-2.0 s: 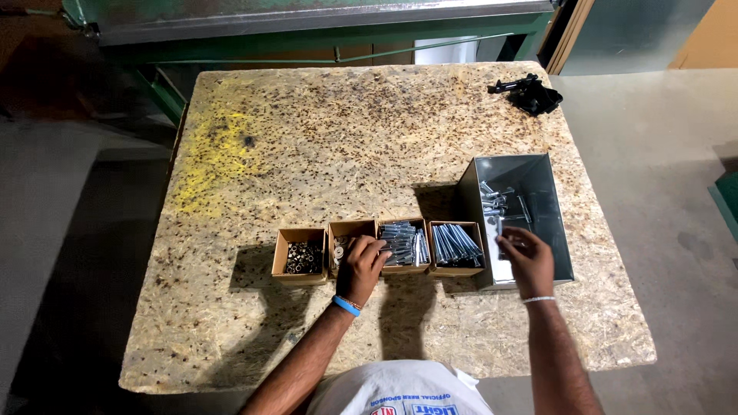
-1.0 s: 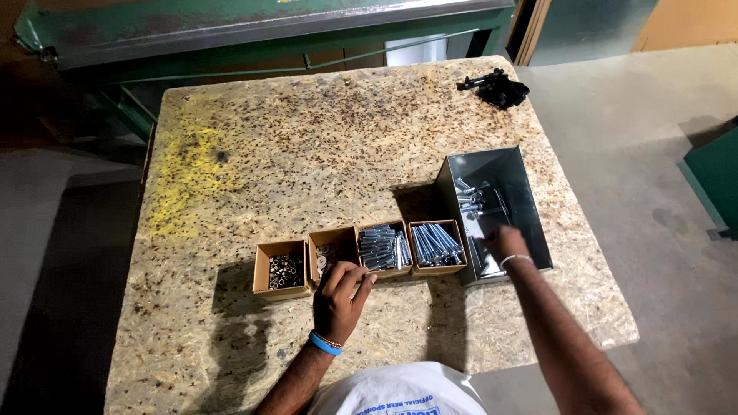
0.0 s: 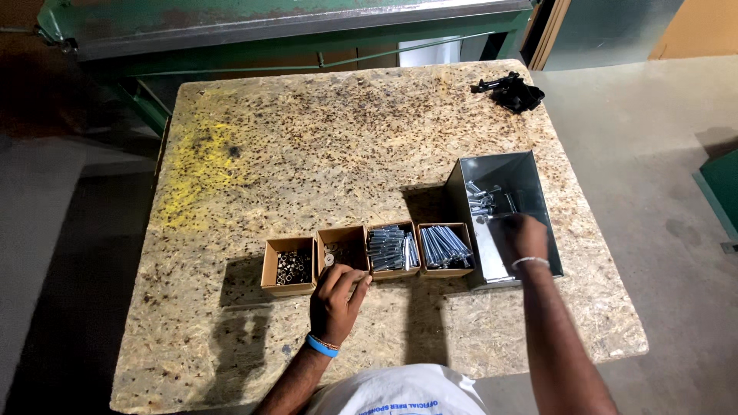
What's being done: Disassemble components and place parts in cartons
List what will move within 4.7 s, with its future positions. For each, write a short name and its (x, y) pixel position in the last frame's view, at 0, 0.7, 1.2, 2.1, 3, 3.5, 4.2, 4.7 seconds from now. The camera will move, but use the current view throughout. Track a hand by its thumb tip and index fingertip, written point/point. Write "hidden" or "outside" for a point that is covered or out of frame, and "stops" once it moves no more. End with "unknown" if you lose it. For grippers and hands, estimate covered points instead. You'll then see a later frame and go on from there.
steel anchor bolt: hidden (505, 229) (404, 288) (368, 294) (359, 283) (365, 275) (363, 251) (384, 292)
left hand: (367, 277)/(363, 277) (372, 279)/(368, 271) (396, 293)/(397, 282) (359, 286)/(359, 298) (347, 269)/(345, 287) (330, 258)/(332, 271) (313, 265)/(307, 252) (372, 292)/(371, 281)
right hand: (504, 225)/(506, 223) (504, 231)/(507, 235) (410, 283)/(397, 292) (374, 296)/(373, 309) (355, 295)/(360, 284) (364, 285)/(365, 279) (357, 265)/(363, 250) (383, 305)/(377, 290)

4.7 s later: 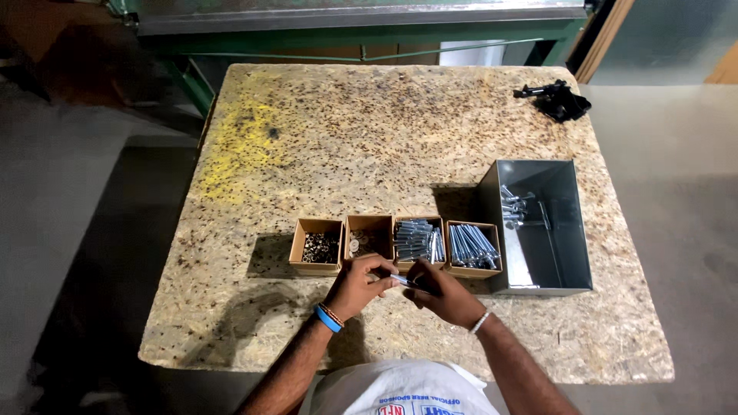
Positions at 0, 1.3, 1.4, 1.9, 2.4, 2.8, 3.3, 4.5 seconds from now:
steel anchor bolt: (409, 282) (498, 253) (490, 247) hidden hidden hidden hidden hidden
metal anchor sleeve: (399, 279) (416, 223) (414, 224) hidden hidden hidden hidden hidden
left hand: (397, 281)/(398, 270) (411, 227)/(417, 220) (410, 227)/(415, 220) (405, 221)/(407, 222) (408, 241)/(411, 243) (415, 258)/(417, 262) (406, 258)/(405, 262) (432, 284)/(433, 271)
right hand: (407, 295)/(403, 279) (491, 252)/(495, 242) (488, 249)/(488, 241) (489, 239)/(489, 231) (547, 236)/(543, 231) (529, 233)/(527, 214) (536, 234)/(535, 235) (444, 281)/(428, 280)

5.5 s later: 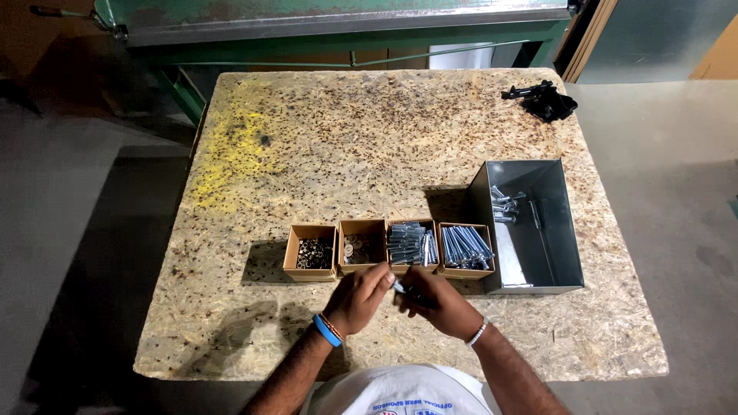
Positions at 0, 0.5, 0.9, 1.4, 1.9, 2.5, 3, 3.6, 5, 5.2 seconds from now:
steel anchor bolt: (400, 288) (397, 281) (399, 274) (382, 253) (387, 261) (441, 274) (459, 262) (491, 251) hidden hidden
left hand: (393, 276)/(382, 289) (390, 269)/(382, 286) (364, 254)/(368, 267) (319, 253)/(312, 234) (360, 275)/(360, 249) (392, 270)/(393, 269) (403, 258)/(401, 252) (394, 256)/(388, 255) (389, 273)/(389, 270) (387, 274)/(385, 275)
right hand: (398, 300)/(402, 293) (400, 286)/(387, 282) (411, 280)/(397, 275) (375, 257)/(378, 255) (391, 273)/(384, 262) (450, 288)/(444, 276) (454, 271)/(454, 256) (479, 253)/(483, 242) (497, 230)/(490, 224) (498, 234)/(494, 235)

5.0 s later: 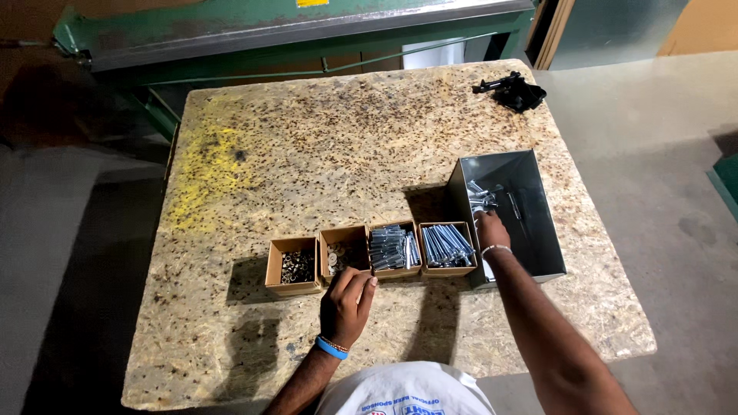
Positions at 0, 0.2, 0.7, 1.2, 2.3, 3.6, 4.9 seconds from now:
steel anchor bolt: hidden hidden (480, 250) (398, 300) (374, 293) (375, 269) (379, 304)
left hand: (371, 280)/(372, 276) (368, 282)/(368, 283) (385, 284)/(382, 269) (385, 295)/(381, 293) (366, 281)/(361, 298) (311, 265)/(302, 264) (375, 307)/(375, 305)
right hand: (480, 225)/(473, 219) (481, 228)/(478, 229) (489, 236)/(474, 237) (405, 296)/(410, 308) (383, 307)/(372, 300) (380, 277)/(377, 266) (377, 307)/(375, 303)

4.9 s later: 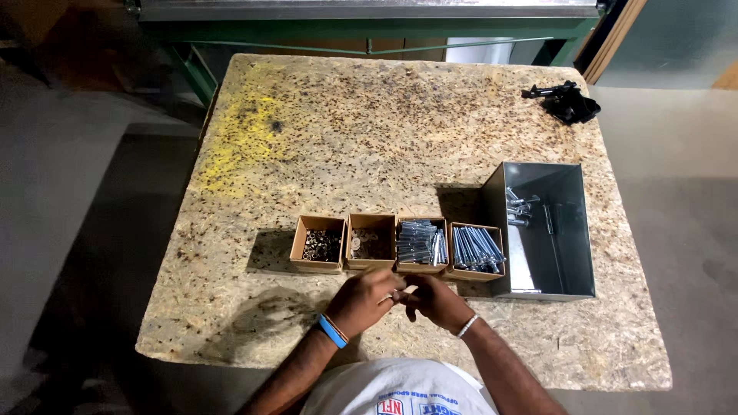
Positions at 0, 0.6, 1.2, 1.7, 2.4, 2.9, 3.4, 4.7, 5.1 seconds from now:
steel anchor bolt: (399, 296) (449, 268) (455, 241) (459, 227) hidden hidden hidden hidden hidden
metal anchor sleeve: (389, 297) (429, 270) (442, 244) hidden hidden hidden hidden hidden hidden
left hand: (394, 298)/(395, 296) (422, 284)/(422, 271) (420, 279)/(415, 268) (412, 274)/(407, 267) (410, 279)/(404, 271) (406, 277)/(401, 269) (404, 278)/(401, 274) (423, 297)/(426, 284) (412, 306)/(411, 298)
right hand: (396, 299)/(394, 294) (428, 280)/(433, 273) (432, 249)/(439, 246) (448, 234)/(456, 235) (488, 240)/(490, 232) (510, 236)/(508, 226) (520, 222)/(523, 204) (437, 296)/(434, 310) (425, 300)/(427, 314)

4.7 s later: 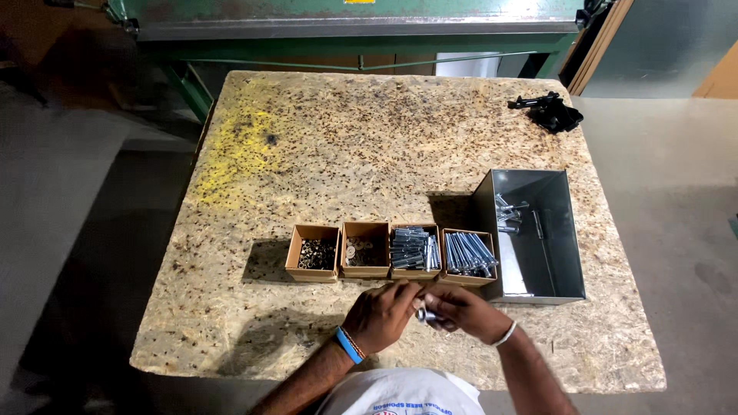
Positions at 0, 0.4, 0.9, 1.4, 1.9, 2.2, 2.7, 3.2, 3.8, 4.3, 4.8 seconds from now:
steel anchor bolt: (428, 315) (417, 312) (401, 296) (397, 298) (401, 288) (395, 282) (389, 287) (400, 286) (416, 301) (439, 281) (455, 276)
left hand: (415, 304)/(418, 290) (404, 312)/(403, 303) (395, 289)/(388, 299) (391, 284)/(382, 296) (367, 264)/(363, 281) (324, 253)/(318, 251) (386, 277)/(381, 267) (366, 262)/(367, 244) (396, 291)/(399, 293) (402, 241)/(400, 240) (404, 238)/(407, 235)
right hand: (429, 302)/(426, 316) (417, 306)/(419, 319) (409, 301)/(394, 301) (399, 315)/(405, 300) (397, 296)/(398, 291) (397, 289)/(391, 289) (384, 290)/(381, 288) (400, 295)/(392, 285) (412, 303)/(414, 302) (434, 288)/(432, 284) (456, 289)/(451, 277)

